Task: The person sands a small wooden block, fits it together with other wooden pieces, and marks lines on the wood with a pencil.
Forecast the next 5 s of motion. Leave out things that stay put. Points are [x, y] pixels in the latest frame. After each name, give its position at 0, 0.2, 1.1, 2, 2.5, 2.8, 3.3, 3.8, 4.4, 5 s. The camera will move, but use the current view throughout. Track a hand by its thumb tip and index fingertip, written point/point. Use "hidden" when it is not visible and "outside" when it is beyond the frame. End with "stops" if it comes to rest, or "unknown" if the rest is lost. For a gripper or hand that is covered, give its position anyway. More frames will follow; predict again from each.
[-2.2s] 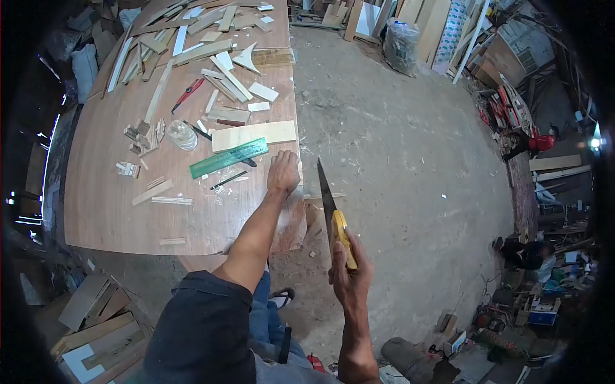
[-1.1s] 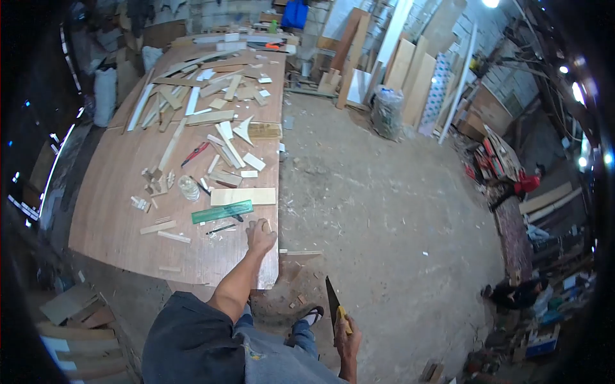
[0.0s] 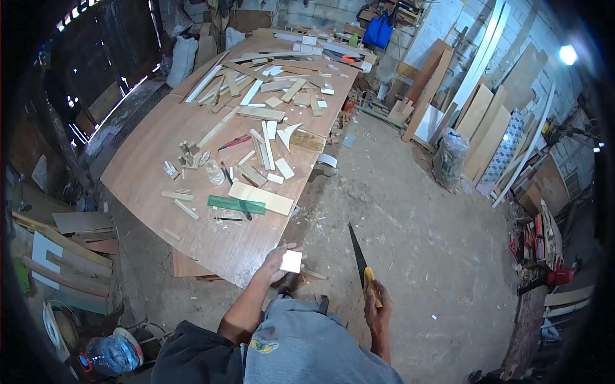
yellow-handled hand saw: [364, 267] [365, 255] [305, 102] [297, 102] stops
small square wooden block with one white face: [291, 261] [282, 252] [308, 173] [310, 214] [260, 184] [272, 171] [261, 147] [284, 103] [280, 96] [289, 94]
sanding block wrapped in reddish sandpaper: [253, 175] [253, 175] [253, 175] [253, 175] [253, 175] [257, 180] [256, 133] [287, 103] [296, 102] [298, 90]
left hand: [289, 245]/[295, 243] [274, 234]/[288, 234] [270, 180]/[291, 155] [307, 214]/[302, 214] [258, 180]/[252, 183] [267, 166]/[261, 173] [265, 146]/[259, 144] [285, 100]/[265, 101] [277, 90]/[272, 91] [286, 86]/[283, 88]
right hand: [371, 290]/[377, 280] [369, 280]/[374, 270] [321, 121]/[314, 118] [314, 156]/[307, 153] [280, 155]/[267, 155] [257, 167]/[249, 174] [260, 125]/[255, 131] [293, 95]/[285, 98] [300, 89]/[291, 90] [302, 77]/[293, 80]

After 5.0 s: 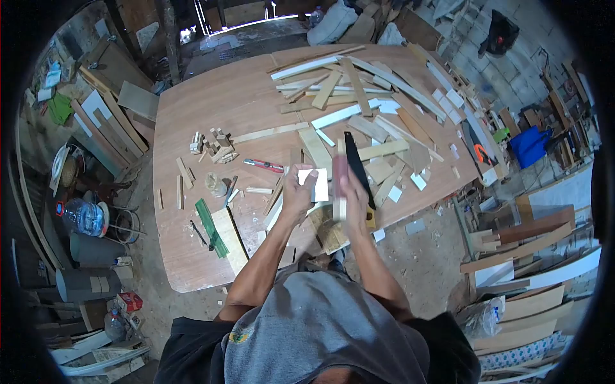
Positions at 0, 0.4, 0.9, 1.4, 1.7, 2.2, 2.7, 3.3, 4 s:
small square wooden block with one white face: [313, 185] [315, 190] [314, 182] [310, 181] [307, 178] [314, 189] [310, 191] [321, 201] [328, 212]
sanding block wrapped in reddish sandpaper: [340, 182] [346, 181] [334, 203] [332, 201] [333, 184] [334, 187] [348, 185] [340, 167] [344, 202]
left hand: [317, 173]/[314, 170] [319, 175]/[315, 173] [316, 170]/[313, 168] [314, 170]/[310, 168] [308, 165]/[304, 163] [314, 174]/[310, 172] [314, 178]/[311, 176] [325, 191]/[322, 189] [329, 214]/[330, 212]
right hand: [344, 178]/[343, 165] [348, 174]/[348, 161] [335, 195]/[339, 182] [331, 197]/[334, 182] [332, 181]/[332, 168] [332, 186]/[335, 171] [349, 180]/[349, 166] [342, 163]/[343, 154] [351, 199]/[348, 188]

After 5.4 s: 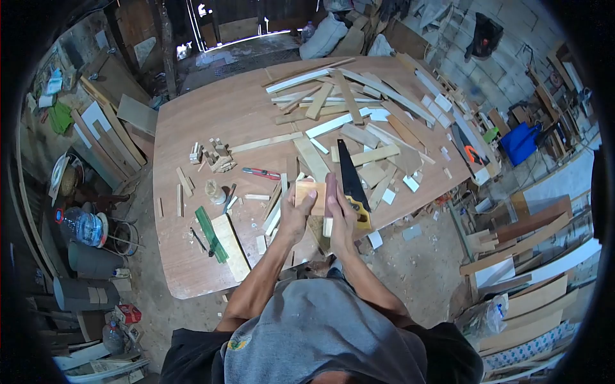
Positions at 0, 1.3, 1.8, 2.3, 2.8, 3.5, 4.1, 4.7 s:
small square wooden block with one white face: [310, 198] [407, 226] [411, 204] [411, 212] stops
sanding block wrapped in reddish sandpaper: [331, 201] [425, 248] [423, 249] [413, 234] [409, 219] [399, 223] [415, 214] [419, 210]
left hand: [312, 187]/[311, 178] [402, 235]/[410, 210] [409, 210]/[416, 202] [412, 207]/[417, 201] stops
right hand: [333, 193]/[335, 176] [430, 245]/[428, 244] [430, 245]/[424, 247] [420, 231]/[415, 231] [418, 217]/[411, 216] [412, 218]/[404, 220] [414, 211]/[411, 212] [426, 206]/[426, 205]

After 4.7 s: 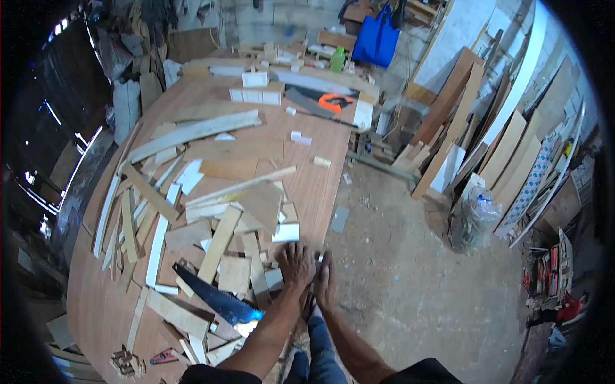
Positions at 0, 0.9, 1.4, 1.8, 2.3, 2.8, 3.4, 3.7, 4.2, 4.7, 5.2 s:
small square wooden block with one white face: [315, 261] [314, 264] [314, 265] [313, 268] [315, 270] [314, 266] [312, 269] [311, 271] [279, 319] [234, 381] [200, 378]
sanding block wrapped in reddish sandpaper: [322, 273] [323, 271] [320, 278] [331, 295] [326, 269] [316, 290] [340, 232] [364, 345] [374, 343] [289, 371] [185, 374]
left hand: [312, 255]/[306, 251] [312, 253]/[309, 245] [313, 254]/[309, 246] [311, 252]/[308, 244] [312, 252]/[309, 243] [312, 253]/[308, 246] [313, 253]/[309, 244] [320, 268]/[311, 248] [263, 307]/[282, 295] [191, 372]/[226, 358] [184, 379]/[198, 355]
right hand: [325, 264]/[324, 252] [328, 261]/[327, 249] [328, 265]/[324, 253] [328, 295]/[328, 286] [326, 265]/[327, 255] [315, 249]/[314, 238] [339, 233]/[343, 221] [369, 337]/[370, 329] [376, 343]/[373, 329] [293, 374]/[287, 350] outside/[179, 374]

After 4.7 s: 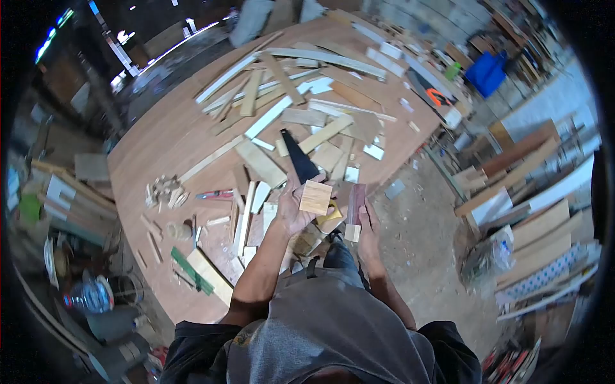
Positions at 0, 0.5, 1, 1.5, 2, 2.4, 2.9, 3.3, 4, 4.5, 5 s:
small square wooden block with one white face: [315, 198] [298, 179] [311, 186] [317, 185] [330, 174] [313, 174] [308, 182] [303, 184] [301, 182] [301, 184] [297, 178]
sanding block wrapped in reddish sandpaper: [356, 210] [306, 159] [325, 168] [343, 177] [325, 138] [318, 148] [308, 148] [305, 155] [312, 164] [312, 158] [321, 144]
left hand: [290, 174]/[324, 177] [288, 172]/[309, 163] [319, 185]/[304, 179] [319, 183]/[305, 177] [331, 166]/[323, 164] [311, 164]/[304, 164] [306, 171]/[301, 171] [302, 172]/[296, 171] [296, 170]/[295, 170] [296, 174]/[299, 172] [297, 171]/[280, 164]
right hand: [362, 208]/[362, 195] [308, 176]/[302, 156] [330, 164]/[317, 152] [347, 173]/[330, 163] [336, 139]/[322, 128] [325, 146]/[312, 135] [310, 141]/[301, 131] [309, 153]/[300, 140] [318, 168]/[307, 152] [320, 171]/[308, 157] [328, 144]/[320, 130]

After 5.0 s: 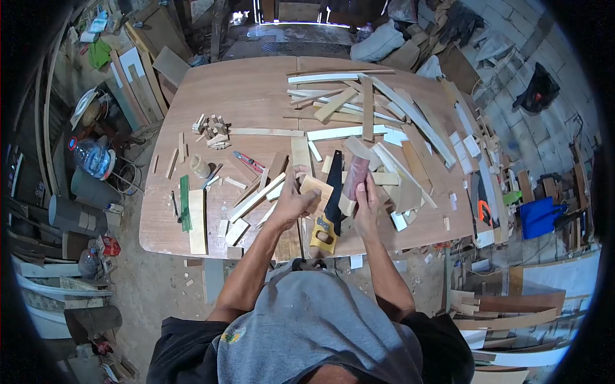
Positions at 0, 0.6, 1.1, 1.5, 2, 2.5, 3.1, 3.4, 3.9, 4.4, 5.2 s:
small square wooden block with one white face: [316, 193] [306, 191] [310, 191] [304, 177] [316, 177] [329, 181] [336, 186] [333, 186] [327, 171] [343, 187] [319, 181]
sanding block wrapped in reddish sandpaper: [356, 180] [326, 187] [326, 179] [337, 181] [338, 212] [347, 210] [361, 164] [356, 166] [346, 190] [371, 150] [343, 191]
left hand: [320, 187]/[312, 173] [298, 176]/[306, 175] [303, 173]/[315, 182] [307, 176]/[309, 179] [321, 170]/[323, 174] [336, 174]/[335, 181] [344, 182]/[343, 187] [340, 179]/[339, 185] [332, 162]/[332, 166] [349, 180]/[347, 184] [323, 175]/[319, 167]
right hand: [360, 184]/[363, 170] [327, 199]/[334, 177] [329, 188]/[332, 168] [349, 176]/[338, 168] [343, 208]/[345, 190] [350, 206]/[355, 188] [369, 161]/[367, 150] [361, 160]/[361, 150] [354, 171]/[357, 156] [380, 145]/[377, 137] [346, 187]/[346, 172]

